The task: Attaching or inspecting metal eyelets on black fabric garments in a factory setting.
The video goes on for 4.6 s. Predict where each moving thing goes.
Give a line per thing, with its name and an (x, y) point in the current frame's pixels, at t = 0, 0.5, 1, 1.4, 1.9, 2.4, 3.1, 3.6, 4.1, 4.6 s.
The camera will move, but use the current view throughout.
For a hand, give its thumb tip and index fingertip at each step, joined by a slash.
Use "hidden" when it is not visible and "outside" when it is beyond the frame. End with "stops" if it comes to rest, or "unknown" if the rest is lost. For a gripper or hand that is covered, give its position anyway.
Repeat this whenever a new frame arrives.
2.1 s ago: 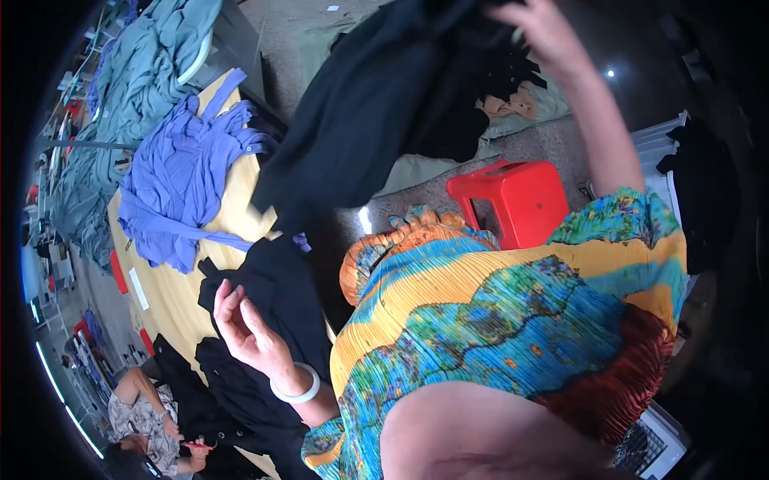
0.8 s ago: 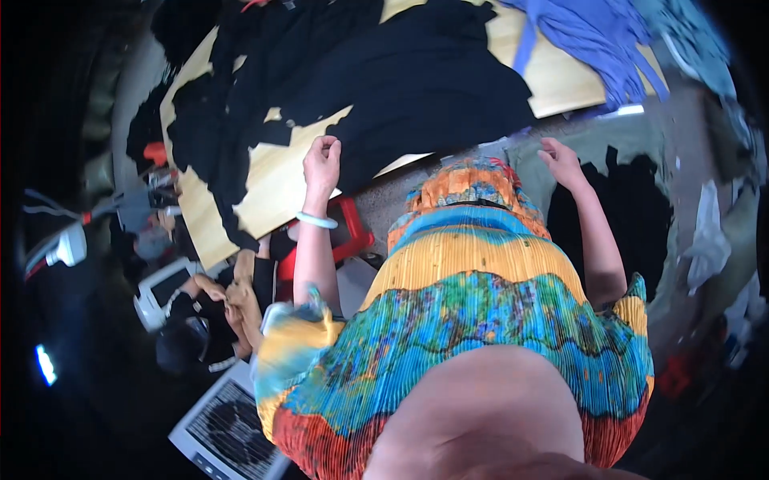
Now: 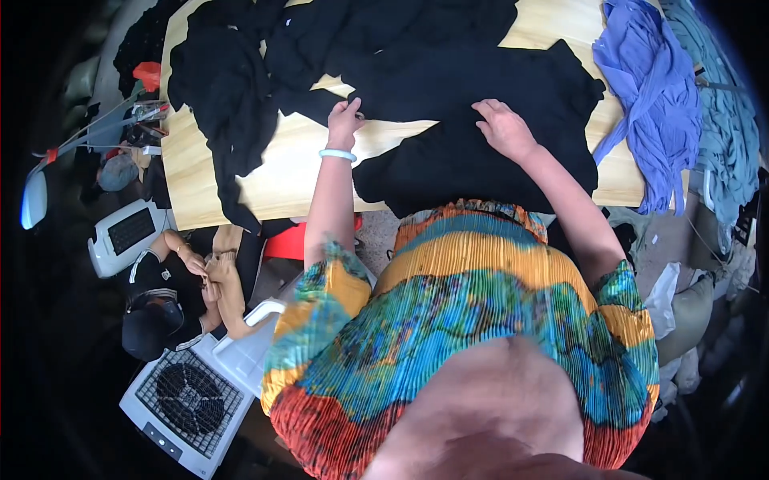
black buttoned cardigan: (469, 126) (482, 121) (483, 110) (471, 107) (496, 114) (497, 123) (499, 112) (501, 118) (500, 123) (498, 128)
left hand: (360, 98)/(355, 106) (340, 63)/(340, 70) (355, 37)/(356, 45) (357, 55)/(360, 58) (399, 98)/(404, 101) (452, 125)/(450, 132) (458, 129)/(451, 129) (451, 153)/(449, 142) (434, 166)/(425, 160) (433, 170)/(432, 165)
right hand: (483, 123)/(479, 106) (484, 90)/(480, 69) (441, 110)/(431, 102) (387, 118)/(380, 113) (439, 190)/(436, 179) (476, 139)/(474, 133) (475, 129)/(474, 119) (452, 150)/(454, 143) (452, 164)/(453, 157) (456, 167)/(448, 160)

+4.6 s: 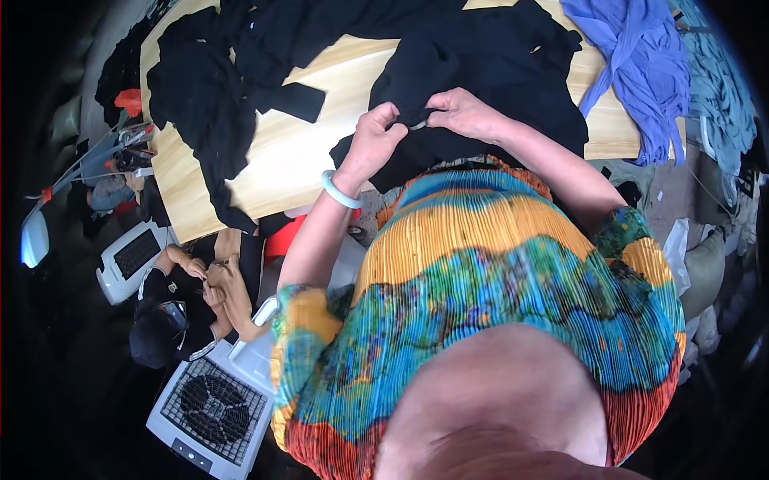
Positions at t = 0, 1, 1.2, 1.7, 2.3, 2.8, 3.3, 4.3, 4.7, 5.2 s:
black buttoned cardigan: (475, 86) (455, 90) (457, 86) (455, 94) (482, 101) (461, 105) (470, 97) stops
left hand: (407, 128)/(405, 123) (285, 108)/(290, 96) (282, 112)/(290, 101) (300, 131)/(314, 113) (284, 194)/(289, 145) (385, 144)/(382, 145) (421, 107)/(412, 103) (419, 107)/(413, 103) (419, 103)/(417, 101) (423, 118)/(419, 97)
right hand: (429, 121)/(422, 117) (494, 135)/(500, 125) (553, 131)/(564, 118) (528, 96)/(534, 89) (669, 81)/(666, 65) (477, 89)/(488, 87) (440, 134)/(440, 127) (440, 118)/(434, 112) (433, 114)/(432, 108) (430, 114)/(436, 108)

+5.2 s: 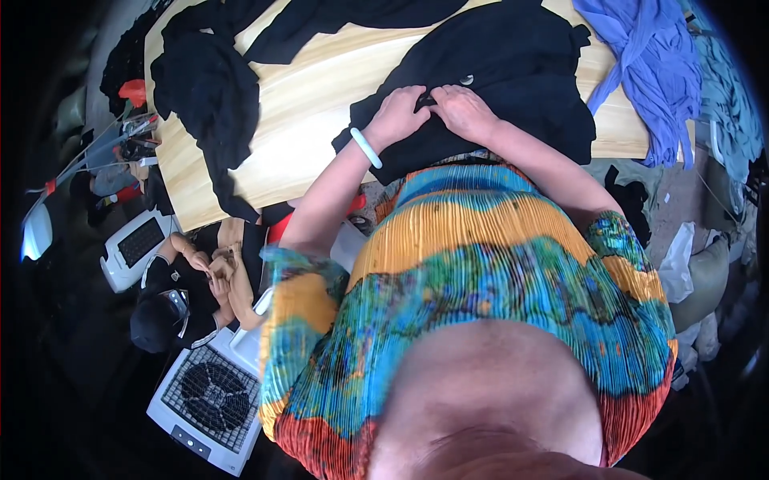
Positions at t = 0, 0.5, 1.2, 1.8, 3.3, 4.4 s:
black buttoned cardigan: (478, 84) (481, 84) (480, 87) (490, 88) (484, 93) (498, 89)
left hand: (427, 110)/(423, 89) (417, 102)/(421, 86) (441, 90)/(432, 77) (466, 74)/(456, 67) (456, 75)/(462, 62) (504, 74)/(492, 59)
right hand: (434, 106)/(440, 100) (438, 103)/(438, 98) (488, 111)/(487, 104) (479, 92)/(477, 85) (486, 82)/(479, 75) (520, 95)/(516, 91)

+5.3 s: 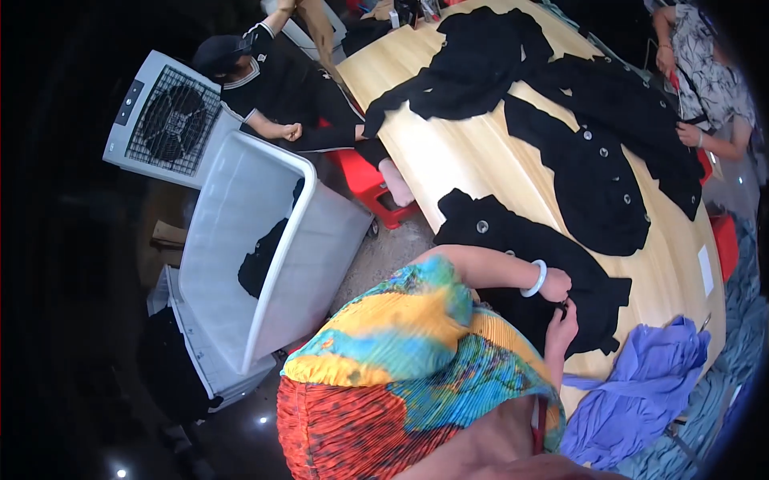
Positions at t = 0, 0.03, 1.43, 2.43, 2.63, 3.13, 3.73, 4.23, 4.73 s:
black buttoned cardigan: (535, 270) (536, 270) (557, 291) (543, 268) (533, 267) (524, 262) (544, 287) (548, 293) (550, 296)
left hand: (564, 298)/(556, 295) (563, 298)/(555, 294) (562, 272)/(550, 272) (539, 296)/(540, 285) (539, 295)/(540, 285) (540, 294)/(542, 286) (519, 276)/(520, 271) (536, 293)/(543, 286) (558, 273)/(551, 282)
right hand: (561, 307)/(568, 298) (560, 307)/(568, 298) (556, 296)/(570, 280) (547, 298)/(554, 293) (544, 300)/(549, 300) (548, 300)/(551, 295) (539, 313)/(545, 307) (523, 319)/(527, 313) (539, 312)/(541, 305)

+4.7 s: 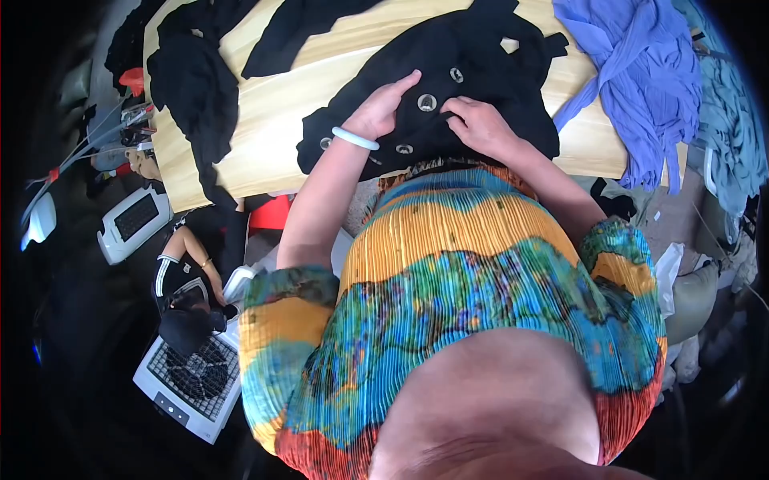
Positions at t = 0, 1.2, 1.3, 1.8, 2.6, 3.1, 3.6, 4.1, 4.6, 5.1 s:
black buttoned cardigan: (442, 96) (425, 100) (419, 101) (369, 122) (370, 133) (354, 137) (365, 137) (425, 109) (426, 104) (415, 111)
left hand: (417, 76)/(429, 85) (389, 102)/(392, 93) (384, 105)/(389, 95) (323, 130)/(321, 124) (312, 179)/(299, 175) (304, 173)/(298, 161) (341, 136)/(335, 127) (398, 87)/(386, 80) (390, 107)/(384, 92) (363, 150)/(357, 134)
right hand: (453, 118)/(448, 112) (413, 98)/(417, 104) (411, 96)/(414, 103) (331, 109)/(340, 111) (301, 163)/(303, 160) (299, 153)/(299, 149) (318, 100)/(313, 93) (447, 45)/(444, 33) (451, 106)/(441, 91) (425, 136)/(431, 123)

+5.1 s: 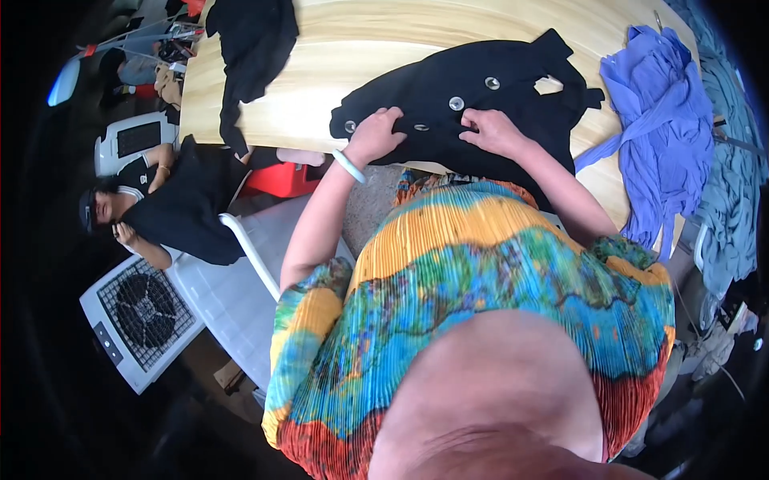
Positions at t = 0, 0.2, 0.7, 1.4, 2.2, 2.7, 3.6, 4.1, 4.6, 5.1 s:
black buttoned cardigan: (463, 110) (459, 109) (447, 104) (454, 105) (454, 101) (453, 101) (449, 114) (473, 114) (479, 113) (485, 106)
left hand: (404, 129)/(403, 113) (451, 103)/(437, 99) (458, 98)/(454, 92) (488, 123)/(476, 117) (486, 109)/(479, 111) (495, 119)/(482, 118) (474, 119)/(472, 116) (451, 116)/(454, 108) (457, 124)/(443, 112) (474, 102)/(461, 98)
right hand: (464, 135)/(472, 127) (464, 127)/(468, 124) (469, 135)/(483, 132) (498, 131)/(495, 125) (499, 118)/(494, 110) (500, 118)/(495, 106) (487, 115)/(479, 104) (469, 112)/(469, 108) (496, 136)/(497, 131) (500, 119)/(494, 112)

